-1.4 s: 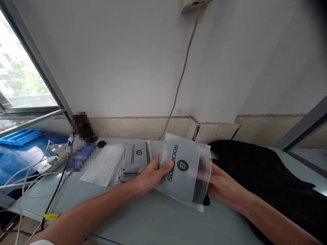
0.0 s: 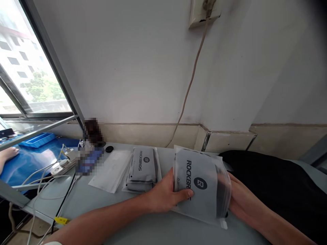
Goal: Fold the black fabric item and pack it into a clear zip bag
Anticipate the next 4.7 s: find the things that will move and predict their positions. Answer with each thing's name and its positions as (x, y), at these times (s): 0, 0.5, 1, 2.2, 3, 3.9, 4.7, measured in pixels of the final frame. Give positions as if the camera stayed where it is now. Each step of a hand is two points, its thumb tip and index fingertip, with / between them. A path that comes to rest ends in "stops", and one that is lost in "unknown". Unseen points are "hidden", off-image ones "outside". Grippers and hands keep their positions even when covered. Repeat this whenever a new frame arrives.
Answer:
clear ROCKBROS zip bag with black fabric: (200, 186) (199, 186) (189, 181) (188, 187) (192, 191) (196, 167) (194, 181)
left hand: (195, 191)/(190, 173) (188, 177)/(187, 168) (184, 168)/(179, 165) (185, 171)/(184, 170) (189, 178)/(187, 174) (173, 157)/(171, 150) (176, 162)/(181, 168)
right hand: (204, 168)/(196, 171) (200, 170)/(192, 169) (198, 171)/(189, 170) (206, 169)/(191, 168) (207, 167)/(187, 168) (209, 161)/(207, 157) (209, 162)/(204, 162)

